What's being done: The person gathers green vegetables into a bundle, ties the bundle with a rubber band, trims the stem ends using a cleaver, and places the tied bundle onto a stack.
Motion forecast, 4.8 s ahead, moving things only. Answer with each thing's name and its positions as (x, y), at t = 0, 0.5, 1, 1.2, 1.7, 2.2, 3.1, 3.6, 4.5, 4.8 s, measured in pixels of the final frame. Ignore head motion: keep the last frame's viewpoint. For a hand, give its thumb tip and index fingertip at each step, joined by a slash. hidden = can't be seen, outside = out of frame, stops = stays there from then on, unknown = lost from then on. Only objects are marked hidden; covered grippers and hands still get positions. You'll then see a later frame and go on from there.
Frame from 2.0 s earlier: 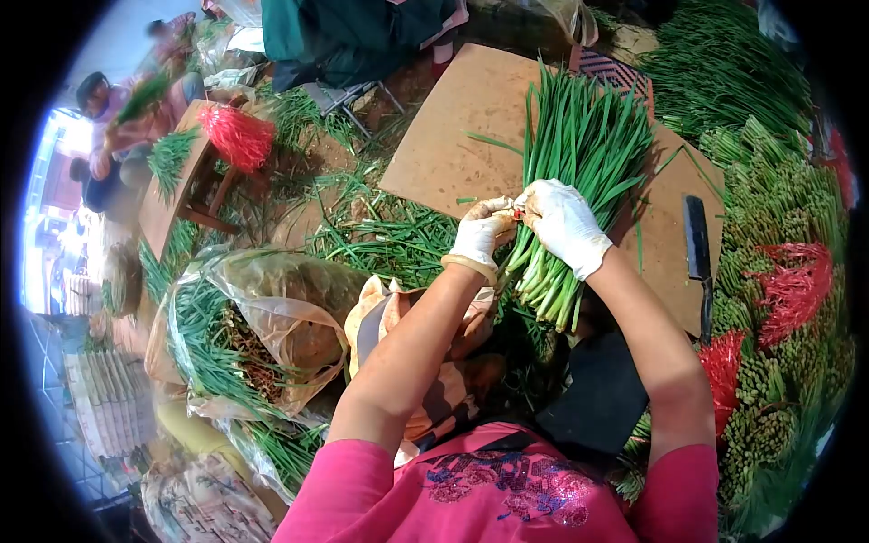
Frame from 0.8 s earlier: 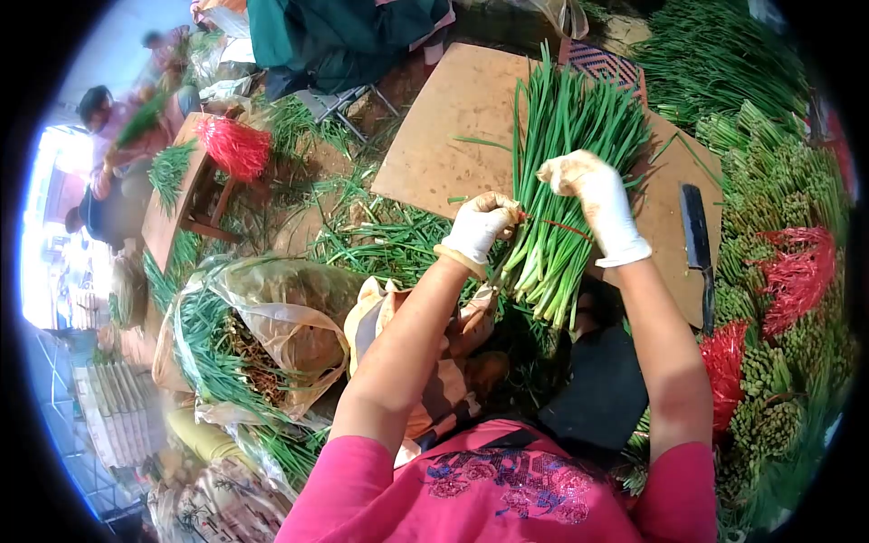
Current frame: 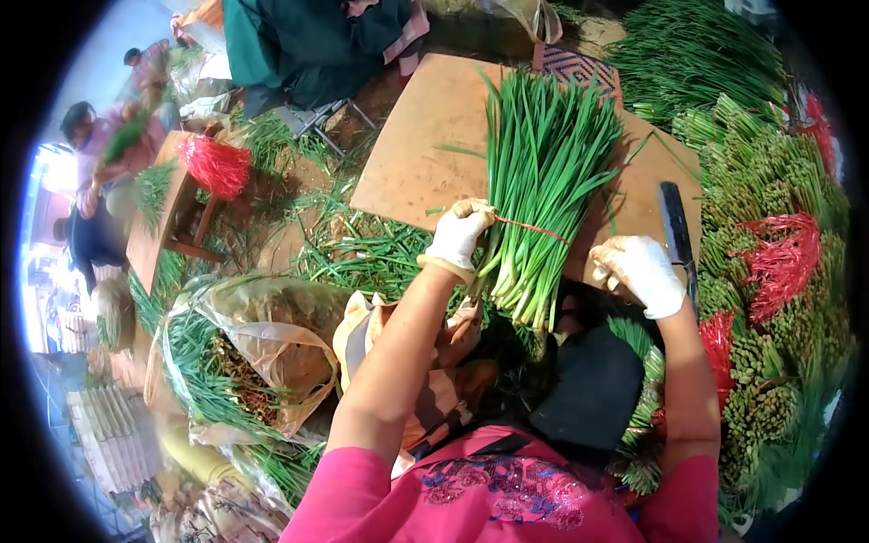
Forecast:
bundle of long green vegetables: (540, 190) (553, 182) (558, 175) (559, 174) (551, 179) (559, 193) (656, 100) (643, 102) (583, 181) (585, 181)
thin red tie band: (531, 227) (539, 222) hidden hidden hidden (549, 234) (626, 178) (601, 198) (581, 213) (593, 205)
left hand: (489, 215)/(489, 211) (522, 190)/(524, 187) (542, 223)/(550, 221) (545, 197)/(551, 194) (531, 257)/(506, 170) (547, 258)/(504, 180) (687, 126)/(649, 21) (623, 188)/(590, 85) (543, 209)/(546, 185) (568, 185)/(569, 186)
right hand: (599, 253)/(597, 265) (587, 240)/(583, 239) (565, 161)/(530, 168) (559, 174)/(532, 178) (545, 202)/(539, 203) (586, 242)/(581, 241) (711, 134)/(704, 110) (656, 169)/(651, 157) (617, 226)/(608, 218) (617, 223)/(605, 217)

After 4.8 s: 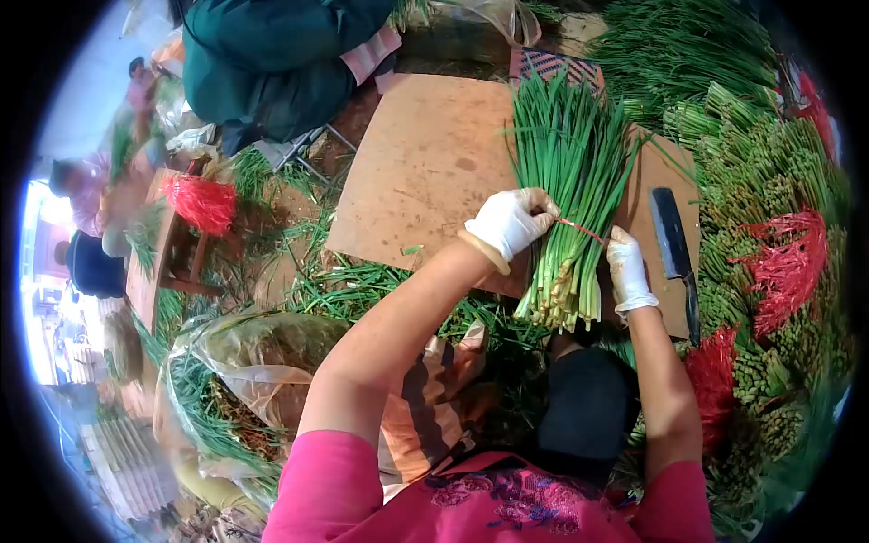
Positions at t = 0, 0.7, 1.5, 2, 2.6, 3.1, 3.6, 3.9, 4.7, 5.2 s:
bundle of long green vegetables: (570, 197) (568, 194) (556, 191) (535, 189) (530, 194) (530, 194) (530, 194) (522, 187) (549, 180) (540, 174)
thin red tie band: (578, 227) (572, 225) (541, 222) (529, 219) (516, 216) (515, 217) (513, 217) (508, 215) (504, 235) (501, 210)
left hand: (547, 211)/(549, 212) (544, 234)/(533, 230) (558, 304)/(537, 264) (511, 215)/(516, 219) (282, 302)/(278, 296) (466, 264)/(458, 259) (355, 240)/(364, 223) (531, 315)/(553, 285) (499, 263)/(481, 178) (467, 262)/(452, 197)
right hand: (607, 240)/(594, 235) (604, 237)/(593, 226) (588, 229)/(585, 234) (558, 232)/(558, 232) (560, 226)/(562, 220) (558, 225)/(556, 223) (554, 217)/(550, 219) (549, 205)/(543, 208) (533, 252)/(529, 264) (539, 236)/(536, 246)

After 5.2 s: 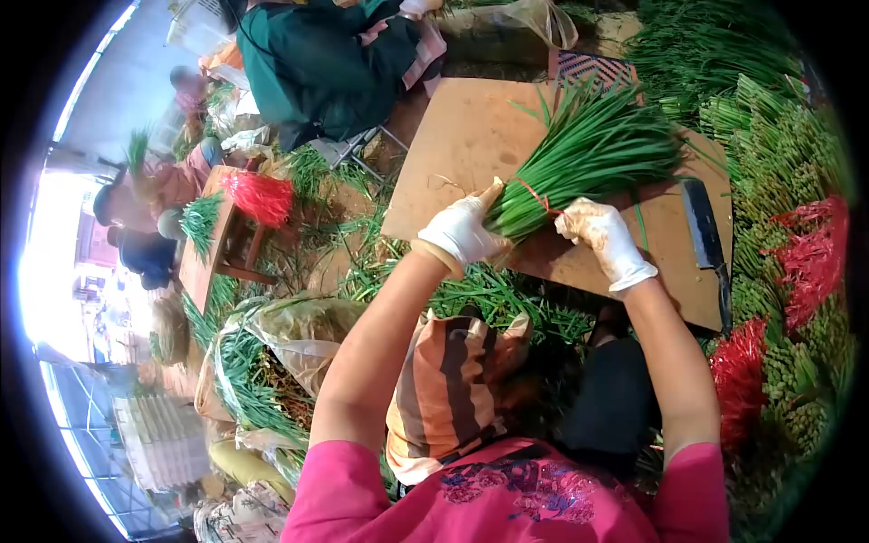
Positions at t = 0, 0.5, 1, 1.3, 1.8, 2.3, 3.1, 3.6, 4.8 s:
bundle of long green vegetables: (573, 166) (583, 169) (588, 167) (593, 163) (603, 161) (605, 180) (597, 185) (505, 219) (504, 211)
thin red tie band: (538, 198) (544, 199) (543, 201) (537, 196) (538, 200) (555, 235) (603, 260) (571, 214) (563, 205)
left hand: (506, 243)/(493, 186) (480, 209)/(480, 198) (486, 214)/(486, 206) (493, 219)/(487, 213) (546, 234)/(533, 155) (560, 241)/(542, 173) (591, 230)/(597, 217) (262, 255)/(261, 239) (560, 234)/(558, 159)
right hand: (567, 217)/(565, 226) (537, 163)/(530, 166) (546, 152)/(545, 164) (547, 152)/(545, 159) (558, 159)/(558, 170) (580, 248)/(582, 265) (630, 188)/(606, 180) (692, 192)/(696, 176) (602, 194)/(603, 188)

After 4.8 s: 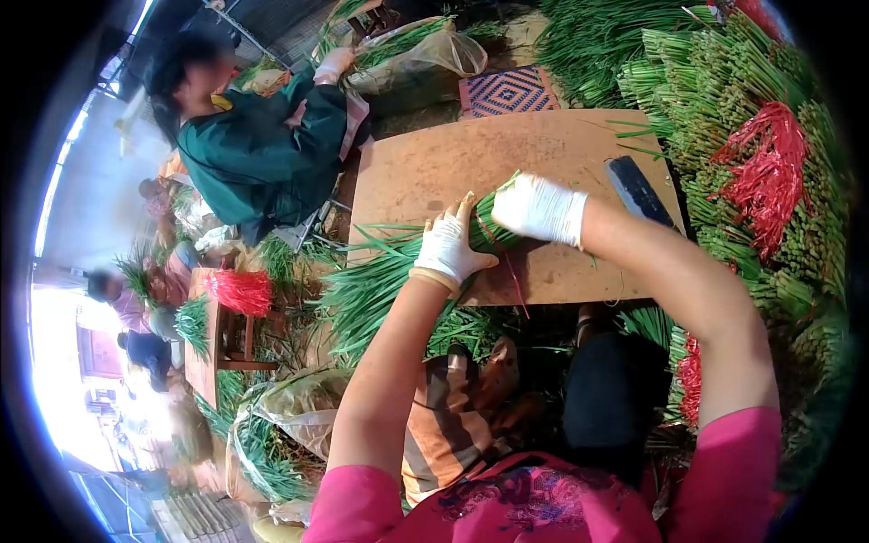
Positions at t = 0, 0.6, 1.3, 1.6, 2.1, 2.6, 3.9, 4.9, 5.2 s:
bundle of long green vegetables: (432, 258) (439, 264) (433, 249) (431, 249) (415, 253) (423, 251) (280, 322) hidden hidden
thin red tie band: (489, 233) (491, 241) hidden hidden hidden hidden (190, 303) hidden hidden
dark metal cleaver: (645, 201) (645, 201) (609, 180) (560, 198) (538, 197) (544, 186) (572, 195) stops
left hand: (492, 261)/(469, 193) (498, 273)/(475, 208) (537, 224)/(510, 190) (532, 221)/(511, 191) (531, 218)/(510, 188) (532, 233)/(504, 168) (207, 353)/(180, 280) (494, 318)/(500, 296) (461, 326)/(464, 308)
right hand: (513, 213)/(513, 207) (630, 165)/(644, 153) (612, 196)/(609, 194) (582, 231)/(587, 226) (549, 227)/(553, 231) (561, 208)/(565, 205) (587, 338)/(618, 237) unknown

